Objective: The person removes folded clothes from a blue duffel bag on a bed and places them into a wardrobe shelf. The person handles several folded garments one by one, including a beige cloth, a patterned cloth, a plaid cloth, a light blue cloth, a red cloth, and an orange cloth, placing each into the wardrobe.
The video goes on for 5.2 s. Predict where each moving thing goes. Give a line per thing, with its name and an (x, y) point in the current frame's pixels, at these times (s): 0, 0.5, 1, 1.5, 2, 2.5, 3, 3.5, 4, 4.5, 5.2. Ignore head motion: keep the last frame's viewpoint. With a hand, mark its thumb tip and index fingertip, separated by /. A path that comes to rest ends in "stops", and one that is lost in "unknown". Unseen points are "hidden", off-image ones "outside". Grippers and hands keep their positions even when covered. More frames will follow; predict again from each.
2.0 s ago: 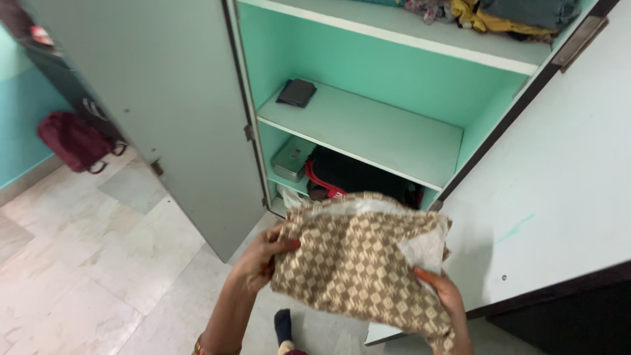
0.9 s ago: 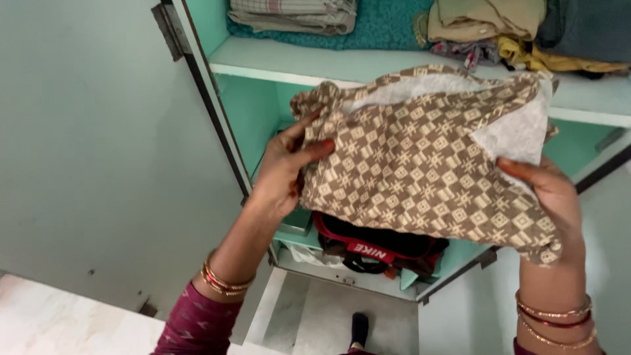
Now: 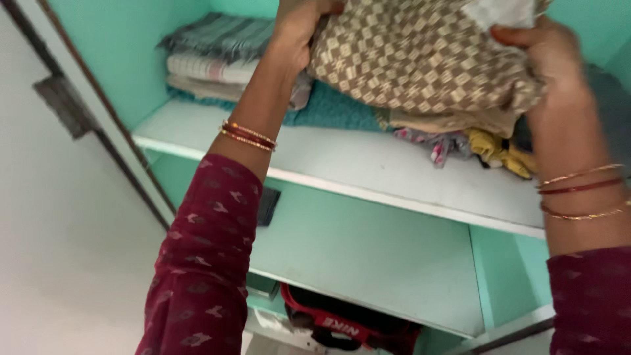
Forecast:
brown and cream patterned cloth: (424, 54) (395, 62) (400, 74) (402, 86) (399, 84) (377, 76) (373, 78) (373, 78) (373, 78) hidden hidden
left hand: (342, 5)/outside (326, 35)/(323, 13) (372, 50)/(371, 20) (374, 71)/(363, 65) (362, 91)/(356, 64) (357, 153)/(350, 112) (355, 168)/(357, 142) (348, 162)/(355, 151) (358, 190)/(348, 151) (406, 342)/(406, 296) outside
right hand: (497, 26)/(495, 11) (457, 50)/(468, 31) (451, 55)/(450, 32) (439, 77)/(437, 66) (450, 76)/(453, 63) (443, 66)/(439, 56) (425, 176)/(452, 146) (414, 199)/(429, 178) outside/(428, 345) outside unknown

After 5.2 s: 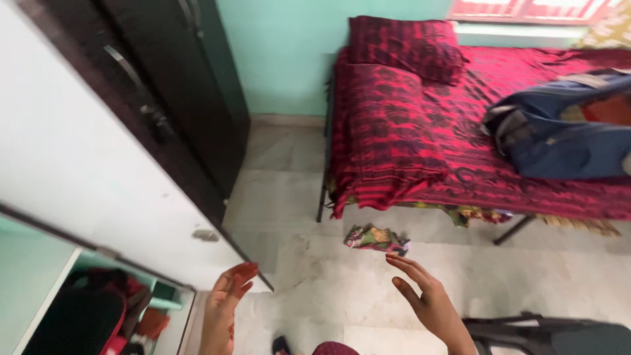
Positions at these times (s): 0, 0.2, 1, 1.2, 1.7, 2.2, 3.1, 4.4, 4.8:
yellow plaid cloth: hidden (592, 107) (592, 107) (592, 107) (592, 107) (592, 107) (592, 107) (554, 137) (553, 144)
left hand: (237, 272)/(250, 266) (264, 250)/(277, 247) (365, 188)/(373, 193) (388, 185)/(396, 191) (478, 183)/(487, 189) (550, 172)/(557, 176) (581, 130)/(589, 136) (568, 153)/(561, 129) (547, 149)/(557, 134)
right hand: (392, 281)/(387, 257) (406, 279)/(403, 257) (463, 258)/(468, 237) (483, 254)/(486, 235) (605, 237)/(599, 213) outside outside (585, 133)/(575, 136) (596, 137)/(579, 134)

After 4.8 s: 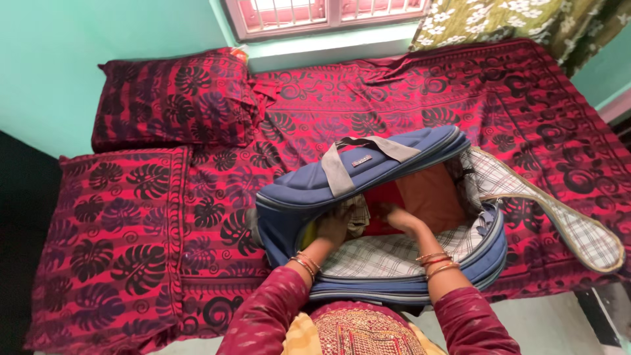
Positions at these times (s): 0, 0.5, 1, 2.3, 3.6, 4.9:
yellow plaid cloth: (353, 214) (354, 212) (355, 211) (362, 212) (341, 256) outside
left hand: (341, 225)/(354, 205) (342, 200)/(341, 192) (350, 214)/(348, 202) (363, 225)/(362, 221) (328, 286)/(300, 253) outside
right hand: (383, 215)/(373, 205) (381, 220)/(375, 210) (379, 213)/(378, 205) (382, 220)/(375, 211) (370, 246)/(352, 222) outside

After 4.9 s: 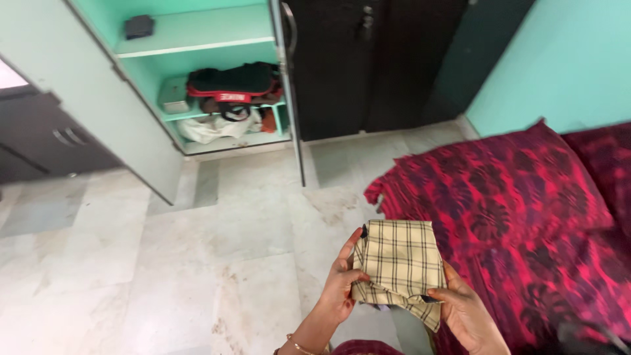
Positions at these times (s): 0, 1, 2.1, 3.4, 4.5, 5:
yellow plaid cloth: (399, 266) (329, 176) (244, 78) outside outside outside
left hand: (366, 280)/(363, 231) (306, 187)/(288, 161) (213, 72)/(205, 59) outside outside outside
right hand: (431, 290)/(428, 256) (356, 180)/(353, 165) (264, 75)/(267, 71) outside outside outside

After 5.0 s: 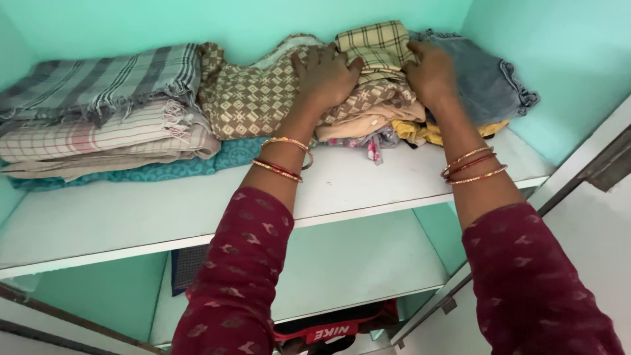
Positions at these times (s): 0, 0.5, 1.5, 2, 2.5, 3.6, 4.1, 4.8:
yellow plaid cloth: (377, 49) (397, 56) (397, 56) hidden hidden hidden hidden hidden
left hand: (359, 60)/(343, 53) (380, 48)/(370, 30) outside outside outside unknown
right hand: (406, 65)/(410, 45) (459, 83)/(454, 67) outside outside unknown

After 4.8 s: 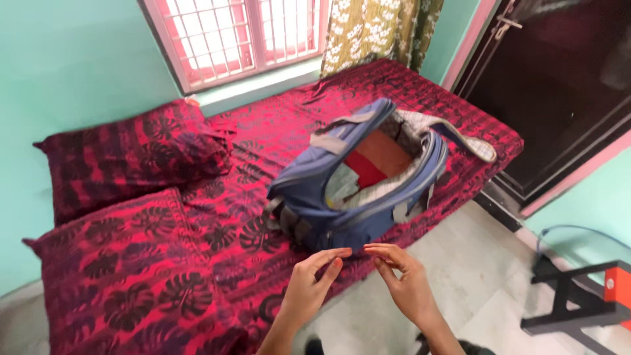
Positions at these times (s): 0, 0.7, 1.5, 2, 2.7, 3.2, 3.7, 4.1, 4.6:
left hand: (342, 261)/(346, 252) (340, 199)/(344, 196) (335, 174)/(334, 173) (324, 190)/(320, 192) (319, 213)/(317, 208) (318, 207)/(309, 206) (320, 208)/(309, 200) (336, 220)/(325, 222) (345, 219)/(327, 209)
right hand: (376, 260)/(369, 248) (380, 185)/(373, 177) (366, 158)/(358, 156) (334, 177)/(328, 172) (335, 200)/(318, 203) (331, 197)/(324, 199) (327, 198)/(320, 202) (338, 200)/(328, 194) (345, 198)/(331, 199)

